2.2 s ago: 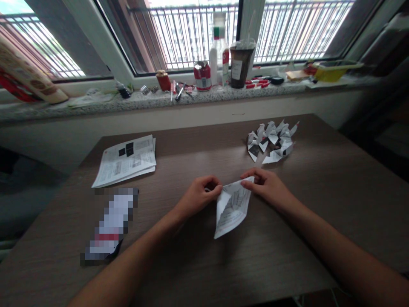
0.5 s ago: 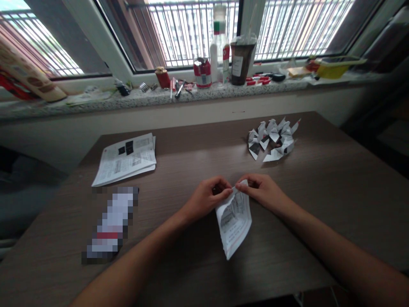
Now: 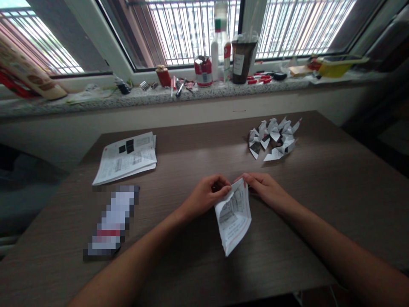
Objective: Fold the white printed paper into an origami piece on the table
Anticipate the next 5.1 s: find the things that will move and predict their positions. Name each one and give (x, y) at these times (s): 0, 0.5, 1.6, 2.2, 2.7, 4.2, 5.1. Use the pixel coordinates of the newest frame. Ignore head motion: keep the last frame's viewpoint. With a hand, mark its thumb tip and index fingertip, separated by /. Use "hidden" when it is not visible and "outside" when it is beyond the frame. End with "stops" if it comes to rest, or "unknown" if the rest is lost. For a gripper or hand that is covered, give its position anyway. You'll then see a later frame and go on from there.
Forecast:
white printed origami paper: (233, 217) (234, 216) (232, 209) (229, 192) (234, 206) (231, 210) (229, 213)
left hand: (231, 188)/(230, 190) (232, 188)/(229, 190) (230, 186)/(230, 188) (215, 187)/(220, 182) (217, 190)/(226, 188) (207, 180)/(207, 180) (212, 181)/(209, 179)
right hand: (242, 175)/(237, 189) (239, 181)/(242, 185) (240, 184)/(241, 187) (244, 185)/(243, 183) (234, 197)/(232, 199) (231, 203)/(231, 201) (230, 200)/(230, 205)

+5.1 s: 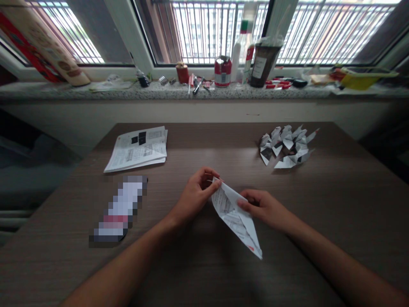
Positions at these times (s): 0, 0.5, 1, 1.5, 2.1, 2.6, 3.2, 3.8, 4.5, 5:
white printed origami paper: (236, 217) (237, 217) (237, 217) (240, 218) (242, 219) (242, 222) (240, 222) (245, 212) (245, 209) (245, 205)
left hand: (222, 181)/(218, 179) (226, 186)/(224, 185) (225, 186)/(223, 183) (230, 194)/(229, 195) (235, 202)/(233, 205) (236, 204)/(232, 210) (234, 202)/(233, 205) (228, 195)/(224, 200) (223, 190)/(219, 198) (219, 183)/(218, 190)
right hand: (237, 204)/(237, 208) (238, 206)/(237, 209) (238, 206)/(236, 208) (239, 202)/(238, 206) (238, 202)/(238, 208) (238, 202)/(239, 211) (238, 202)/(237, 209) (244, 194)/(243, 203) (246, 192)/(245, 200) (247, 190)/(247, 198)

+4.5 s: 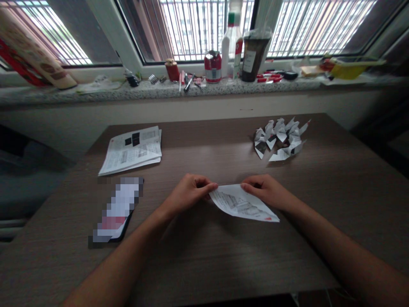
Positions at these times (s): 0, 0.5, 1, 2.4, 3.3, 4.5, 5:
white printed origami paper: (241, 203) (241, 199) (241, 198) (232, 185) (227, 185) (229, 191) (231, 193)
left hand: (218, 186)/(215, 194) (214, 179)/(215, 186) (214, 178)/(213, 185) (226, 191)/(219, 187) (214, 183)/(219, 180) (217, 187)/(222, 185) (221, 194)/(226, 188)
right hand: (241, 186)/(241, 194) (243, 184)/(243, 192) (243, 183)/(243, 192) (244, 181)/(248, 186) (239, 180)/(240, 173) (241, 182)/(238, 183) (242, 187)/(232, 185)

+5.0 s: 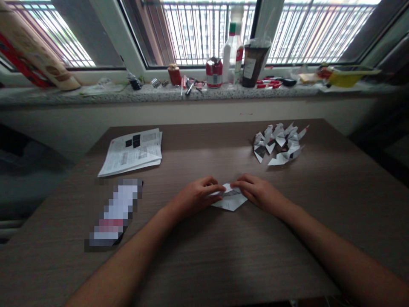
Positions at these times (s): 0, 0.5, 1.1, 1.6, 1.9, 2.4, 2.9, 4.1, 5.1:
white printed origami paper: (230, 197) (229, 198) (229, 196) (228, 197) (229, 199) (232, 196) (236, 204) stops
left hand: (220, 198)/(226, 192) (221, 198)/(225, 194) (220, 197)/(224, 187) (220, 190)/(222, 188) (222, 194)/(227, 191) (220, 185)/(221, 185) (218, 183)/(219, 180) (217, 180)/(221, 186) (229, 195)/(229, 200)
right hand: (241, 191)/(231, 188) (238, 194)/(231, 192) (238, 193)/(232, 188) (237, 194)/(233, 188) (234, 196)/(228, 186) (238, 187)/(238, 186) (236, 191)/(235, 198) (236, 191)/(233, 196) (235, 194)/(235, 200)

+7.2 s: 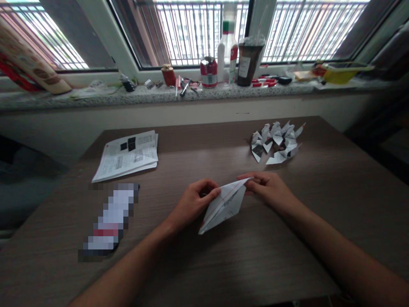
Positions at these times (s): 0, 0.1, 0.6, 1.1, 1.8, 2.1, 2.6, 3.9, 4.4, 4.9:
white printed origami paper: (224, 205) (225, 205) (225, 207) (228, 212) (230, 214) (230, 215) (228, 214) (237, 206) (235, 202) (233, 200)
left hand: (222, 189)/(221, 195) (222, 190)/(221, 196) (224, 190)/(222, 196) (228, 192)/(225, 199) (228, 196)/(225, 203) (228, 198)/(225, 204) (227, 194)/(226, 199) (233, 219)/(242, 203) (230, 212)/(238, 200) (226, 227)/(236, 208)
right hand: (243, 183)/(237, 180) (244, 181)/(237, 179) (237, 188)/(236, 183) (235, 190)/(233, 188) (237, 183)/(233, 182) (241, 178)/(234, 185) (239, 181)/(237, 183) (243, 173)/(246, 178) (239, 202)/(229, 182) (239, 201)/(226, 185)

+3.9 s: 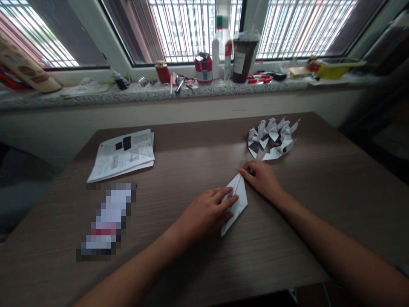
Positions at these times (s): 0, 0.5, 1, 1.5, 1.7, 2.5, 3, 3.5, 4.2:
white printed origami paper: (235, 202) (233, 198) (231, 197) (231, 191) (230, 192) stops
left hand: (231, 215)/(239, 199) (228, 208)/(236, 196) (224, 222)/(234, 203) (221, 214)/(233, 198) (222, 215)/(233, 199) (225, 222)/(233, 200) (224, 220)/(233, 199) (220, 234)/(230, 207) (216, 241)/(225, 214)
right hand: (240, 170)/(244, 174) (236, 198)/(226, 179) (237, 197)/(223, 182) (235, 194)/(221, 180) (232, 201)/(220, 182) (238, 185)/(229, 167) (234, 191)/(222, 174) (233, 200)/(219, 184) (238, 187)/(227, 171)

